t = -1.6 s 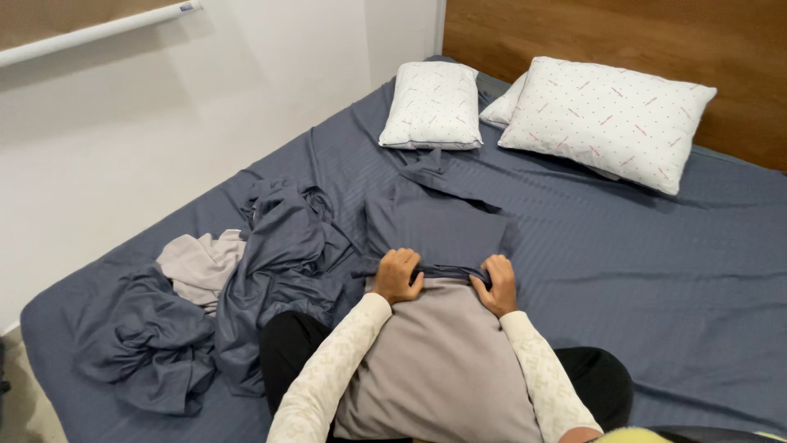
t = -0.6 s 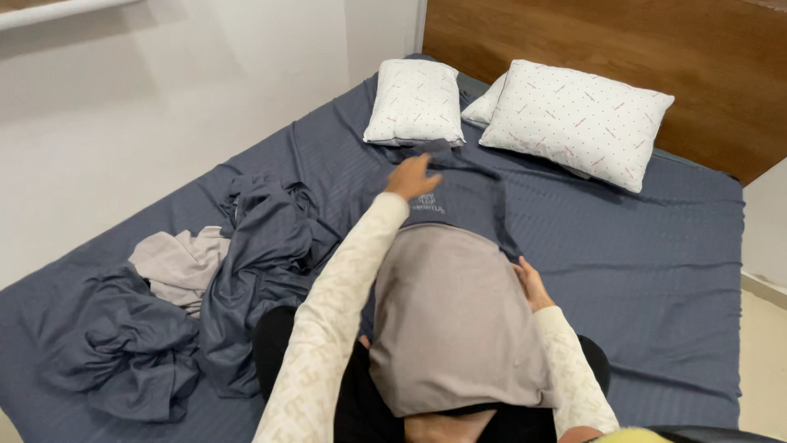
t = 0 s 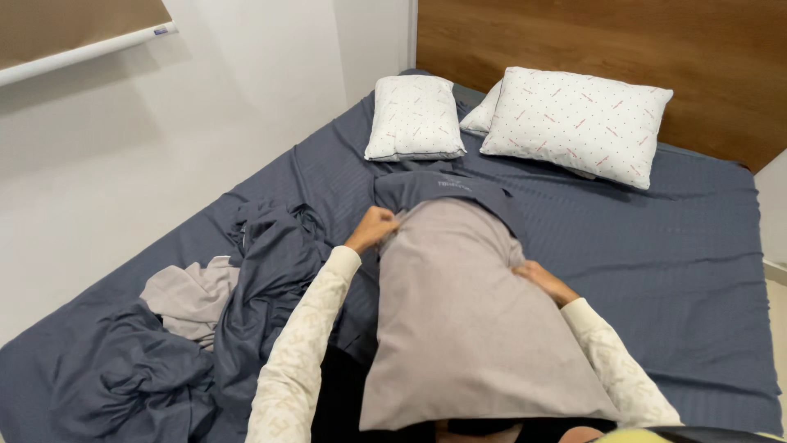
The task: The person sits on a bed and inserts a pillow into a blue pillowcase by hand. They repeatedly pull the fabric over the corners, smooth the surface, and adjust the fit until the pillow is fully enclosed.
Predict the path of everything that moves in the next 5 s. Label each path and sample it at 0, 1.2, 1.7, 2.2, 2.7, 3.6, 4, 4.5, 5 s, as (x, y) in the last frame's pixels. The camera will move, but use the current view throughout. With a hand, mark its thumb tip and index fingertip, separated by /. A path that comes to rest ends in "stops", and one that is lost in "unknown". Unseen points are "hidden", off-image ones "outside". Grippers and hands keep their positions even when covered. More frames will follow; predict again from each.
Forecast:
beige-grey pillow: (461, 310) (461, 343) (465, 287) (449, 353) (446, 346) (448, 348) (443, 318) (460, 343) (455, 349)
blue pillowcase with logo: (453, 192) (443, 228) (458, 157) (441, 226) (439, 223) (434, 227) (431, 198) (430, 225) (423, 225)
left hand: (396, 225)/(395, 230) (395, 278)/(391, 281) (395, 204)/(391, 203) (384, 275)/(380, 273) (386, 272)/(381, 258) (385, 276)/(378, 272) (392, 227)/(388, 229) (389, 290)/(389, 275) (383, 290)/(387, 277)
right hand: (507, 277)/(510, 275) (513, 267)/(506, 255) (523, 186)/(511, 165) (505, 281)/(505, 270) (489, 266)/(489, 255) (485, 270)/(488, 259) (493, 213)/(505, 204) (497, 266)/(505, 251) (469, 253)/(470, 254)

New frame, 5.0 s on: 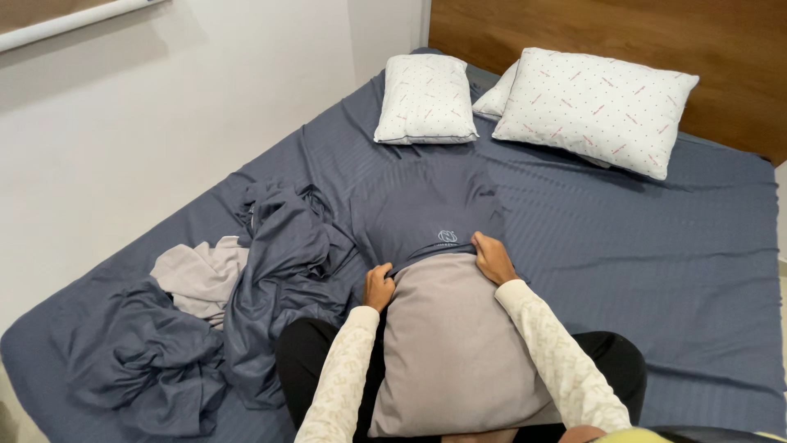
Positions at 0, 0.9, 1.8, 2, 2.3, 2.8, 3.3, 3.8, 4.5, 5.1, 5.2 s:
beige-grey pillow: (457, 335) (467, 333) (466, 329) (461, 334) (460, 331) (480, 314) (470, 312) (471, 327) (465, 331) (453, 315) (454, 324)
blue pillowcase with logo: (428, 212) (448, 213) (452, 211) (447, 216) (454, 210) (486, 188) (463, 204) (458, 219) (455, 217) (461, 205) (452, 216)
left hand: (387, 276)/(391, 264) (419, 251)/(413, 251) (410, 265)/(406, 264) (397, 262)/(397, 271) (413, 258)/(401, 250) (500, 214)/(497, 186) (423, 246)/(418, 238) (404, 272)/(398, 245) (398, 271)/(395, 262) (391, 246)/(388, 229) (389, 277)/(384, 260)
right hand: (473, 240)/(475, 242) (499, 250)/(503, 250) (507, 258)/(511, 253) (507, 254)/(509, 255) (505, 249)/(506, 249) (561, 242)/(544, 244) (501, 249)/(515, 234) (489, 253)/(484, 238) (498, 268)/(491, 249) (523, 246)/(519, 235) (514, 259)/(509, 242)

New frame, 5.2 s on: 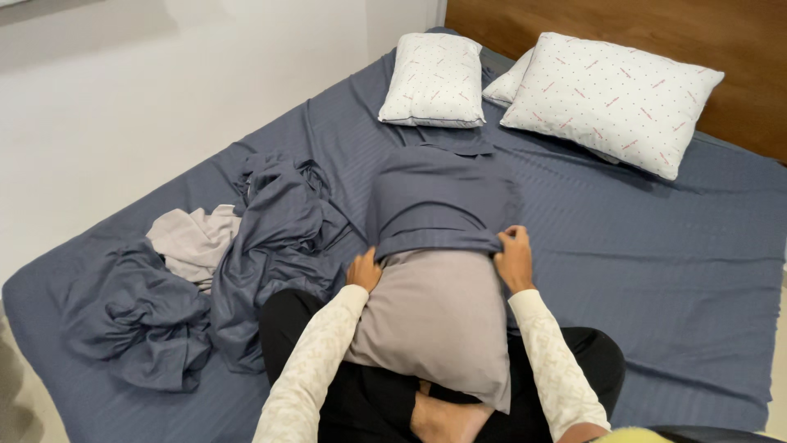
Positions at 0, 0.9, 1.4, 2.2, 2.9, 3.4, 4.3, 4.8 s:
beige-grey pillow: (435, 310) (430, 309) (430, 313) (419, 271) (427, 292) (437, 302) (434, 294) (424, 306)
blue pillowcase with logo: (443, 203) (434, 199) (429, 206) (412, 140) (425, 185) (421, 198) (422, 161) (415, 195)
left hand: (376, 259)/(373, 242) (381, 249)/(383, 227) (386, 237)/(384, 233) (448, 144)/(439, 145) (367, 230)/(367, 229) (389, 244)/(384, 252) (369, 219)/(368, 228) (373, 242)/(374, 241)
right hand: (501, 250)/(497, 233) (488, 247)/(486, 231) (459, 239)/(460, 228) (458, 233)/(454, 234) (473, 235)/(483, 220) (467, 221)/(472, 224) (483, 224)/(489, 220) (446, 236)/(445, 223)

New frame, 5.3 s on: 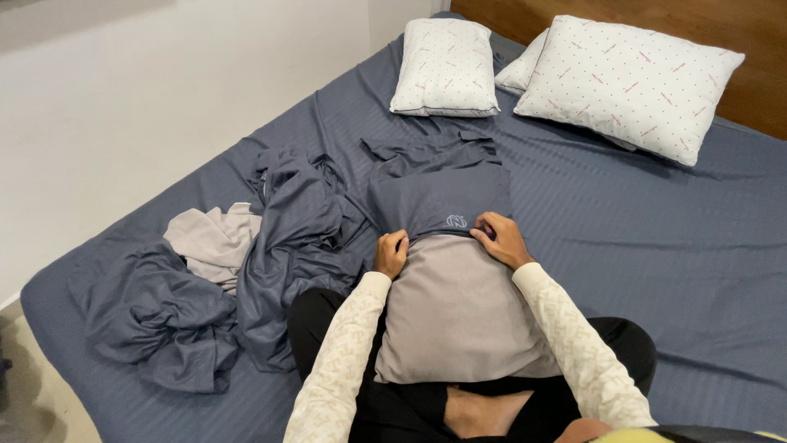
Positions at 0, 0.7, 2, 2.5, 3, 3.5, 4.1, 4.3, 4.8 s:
beige-grey pillow: (455, 303) (476, 305) (470, 318) (473, 294) (463, 311) (446, 316) (458, 310) (460, 298) (448, 307)
blue pillowcase with logo: (440, 190) (453, 196) (461, 206) (463, 191) (461, 200) (453, 196) (444, 198) stops
left hand: (406, 239)/(406, 238) (463, 242)/(460, 233) (442, 248)/(428, 255) (424, 211)/(417, 213) (405, 246)/(396, 249) (413, 236)/(408, 241) (403, 229)/(399, 233) (405, 218)/(400, 223) (392, 223)/(382, 229)
right hand: (476, 232)/(479, 227) (523, 244)/(520, 230) (505, 245)/(510, 254) (522, 236)/(528, 222) (525, 258)/(529, 250) (416, 227)/(420, 220) (473, 207)/(475, 198) (518, 210)/(518, 218) (508, 228)/(515, 234)

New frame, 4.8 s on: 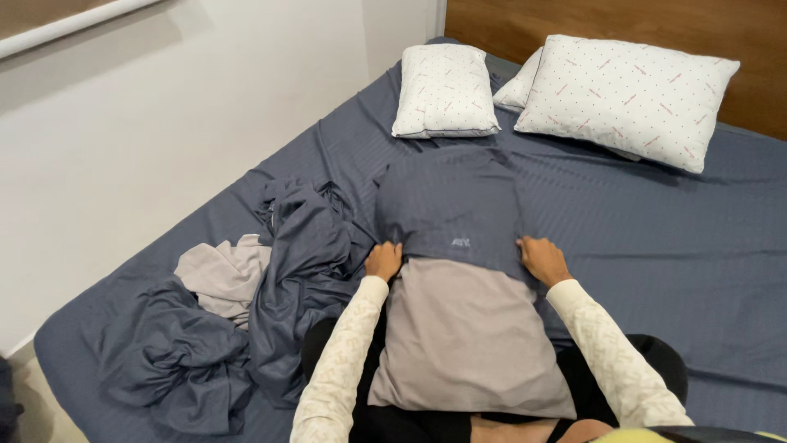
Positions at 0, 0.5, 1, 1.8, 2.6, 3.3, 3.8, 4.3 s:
beige-grey pillow: (465, 327) (460, 318) (464, 328) (478, 338) (478, 334) (467, 296) (464, 331) (464, 334)
blue pillowcase with logo: (453, 212) (443, 204) (444, 212) (457, 221) (456, 226) (460, 171) (461, 228) (463, 223)
left hand: (401, 244)/(391, 250) (414, 242)/(412, 241) (422, 243)/(416, 251) (462, 257)/(451, 255) (433, 261)/(426, 268) (479, 184)/(471, 168) (410, 250)/(402, 242) (406, 253)/(404, 252)
right hand: (520, 243)/(527, 248) (477, 238)/(476, 234) (482, 236)/(484, 229) (511, 253)/(515, 249) (507, 261)/(512, 267) (500, 254)/(492, 250) (517, 250)/(521, 234) (468, 250)/(465, 249)

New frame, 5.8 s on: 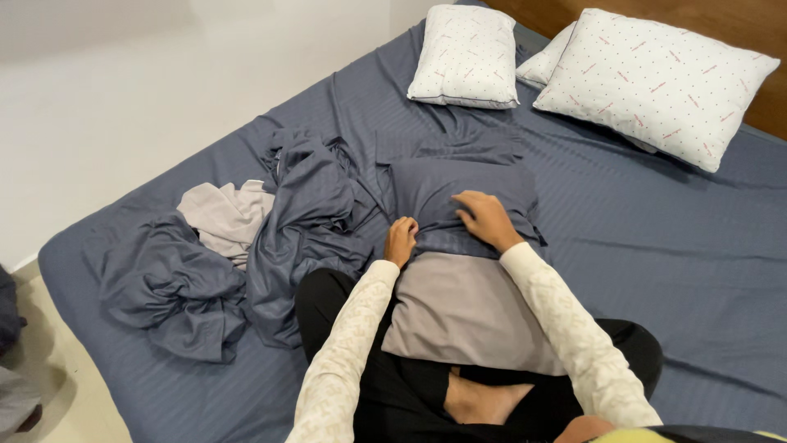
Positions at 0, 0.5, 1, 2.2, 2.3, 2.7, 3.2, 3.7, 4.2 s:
beige-grey pillow: (461, 305) (461, 308) (471, 308) (486, 321) (489, 316) (490, 316) (477, 315) (468, 288) (462, 256)
blue pillowcase with logo: (457, 199) (457, 196) (463, 202) (474, 206) (479, 205) (480, 204) (476, 210) (469, 192) (486, 166)
left hand: (414, 227)/(414, 226) (424, 233)/(420, 237) (429, 235)/(421, 242) (515, 260)/(497, 258) (515, 248)/(503, 243) (503, 246)/(487, 252) (430, 241)/(422, 247) (430, 205)/(423, 209) (447, 197)/(438, 171)
right hand: (460, 213)/(458, 197) (454, 227)/(456, 222) (500, 225)/(508, 231) (519, 233)/(523, 245) (525, 232)/(527, 240) (520, 234)/(523, 243) (526, 237)/(529, 230) (516, 223)/(514, 210) (561, 216)/(554, 213)

